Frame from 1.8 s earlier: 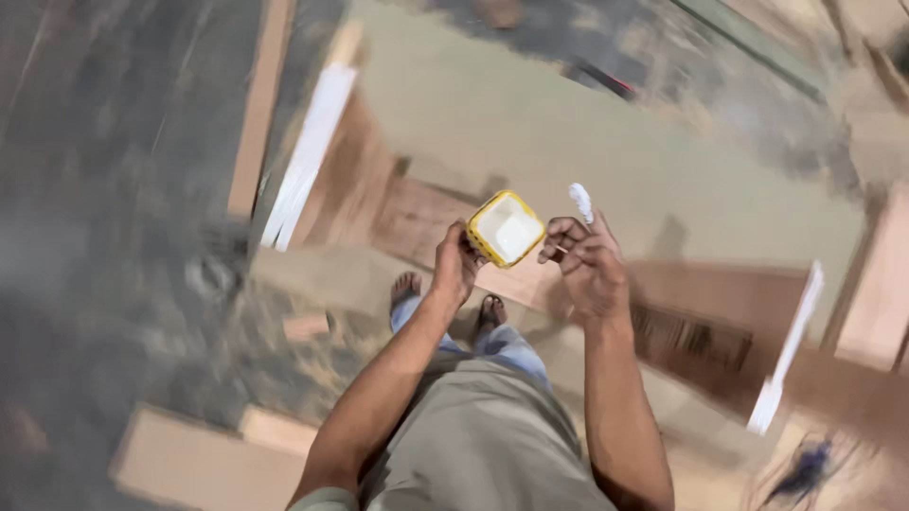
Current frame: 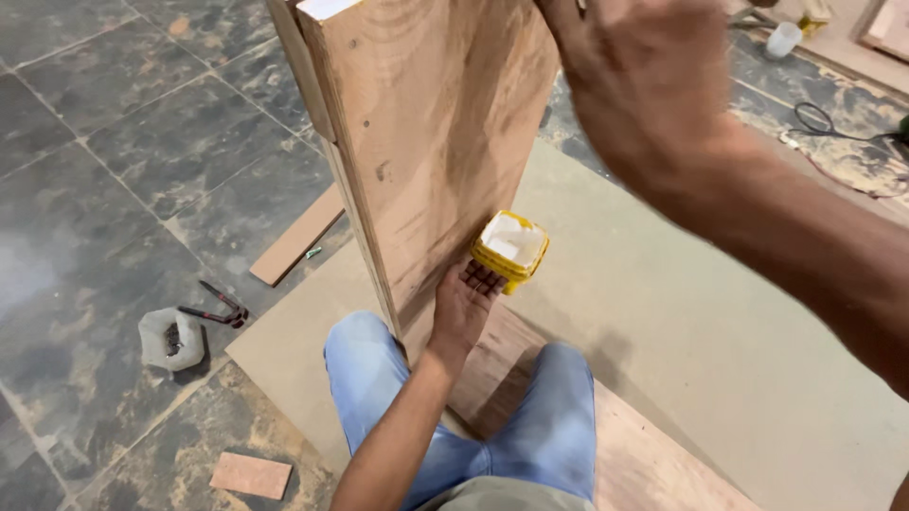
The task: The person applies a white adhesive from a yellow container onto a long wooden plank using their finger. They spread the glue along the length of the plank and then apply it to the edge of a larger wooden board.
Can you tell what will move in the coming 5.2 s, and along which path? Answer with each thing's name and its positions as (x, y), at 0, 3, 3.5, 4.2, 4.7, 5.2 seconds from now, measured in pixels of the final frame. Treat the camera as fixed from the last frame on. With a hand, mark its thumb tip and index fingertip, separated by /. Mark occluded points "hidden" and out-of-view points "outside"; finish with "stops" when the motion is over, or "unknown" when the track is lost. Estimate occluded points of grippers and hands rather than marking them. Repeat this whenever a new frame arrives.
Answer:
yellow glue container: (510, 248) (536, 286) (546, 282) (570, 288) (639, 404) (648, 415)
left hand: (460, 258)/(476, 253) (487, 282)/(505, 286) (495, 280)/(517, 281) (511, 289)/(528, 292) (568, 390)/(592, 394) (551, 447)/(580, 444)

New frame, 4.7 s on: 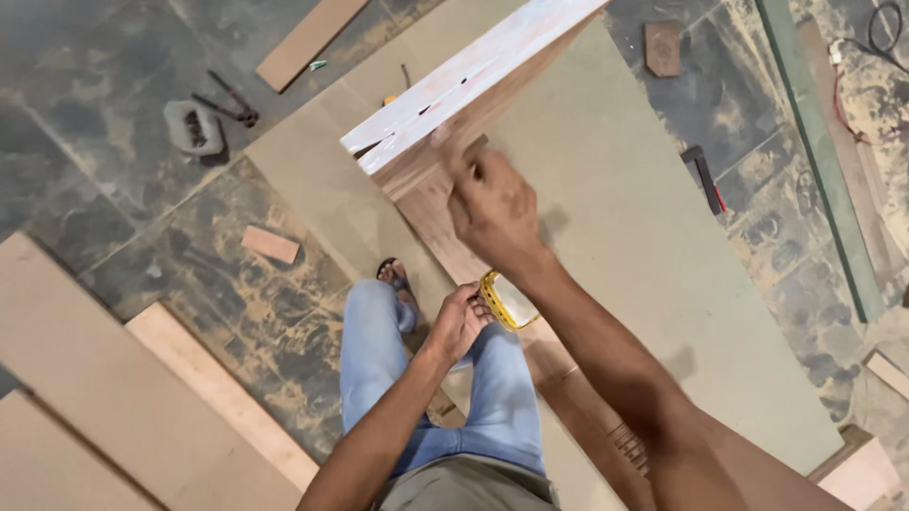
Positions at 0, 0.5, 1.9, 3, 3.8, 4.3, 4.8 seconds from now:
yellow glue container: (507, 301) (497, 315) (488, 324) (471, 331) (453, 323) (450, 323) (458, 319)
left hand: (475, 284)/(487, 289) (448, 318)/(462, 319) (436, 328)/(451, 335) (420, 335)/(434, 338) (405, 327)/(417, 328) (400, 329)/(409, 333) (408, 326)/(422, 324)
right hand: (469, 170)/(457, 133) (480, 148)/(478, 114) (509, 151)/(509, 105) (447, 181)/(455, 122) (499, 132)/(559, 22) (531, 120)/(579, 41) (541, 112)/(561, 47)

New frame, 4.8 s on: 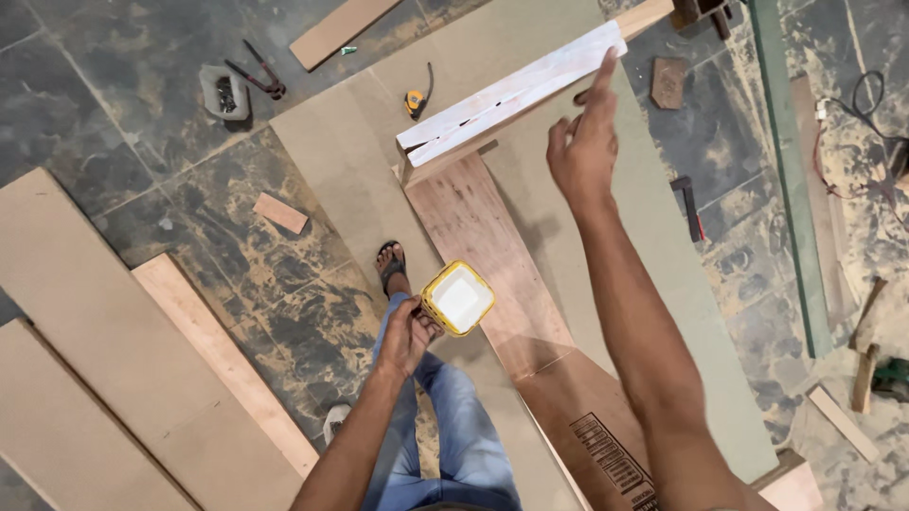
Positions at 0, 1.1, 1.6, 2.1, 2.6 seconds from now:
yellow glue container: (457, 298) (445, 303) (435, 291) (479, 252) (646, 285)
left hand: (414, 298)/(425, 299) (402, 306)/(412, 305) (393, 293)/(405, 289) (437, 239)/(448, 241) (621, 245)/(627, 267)
right hand: (555, 133)/(579, 84) (562, 120)/(630, 61) (554, 163)/(573, 91) (658, 159)/(742, 122) outside

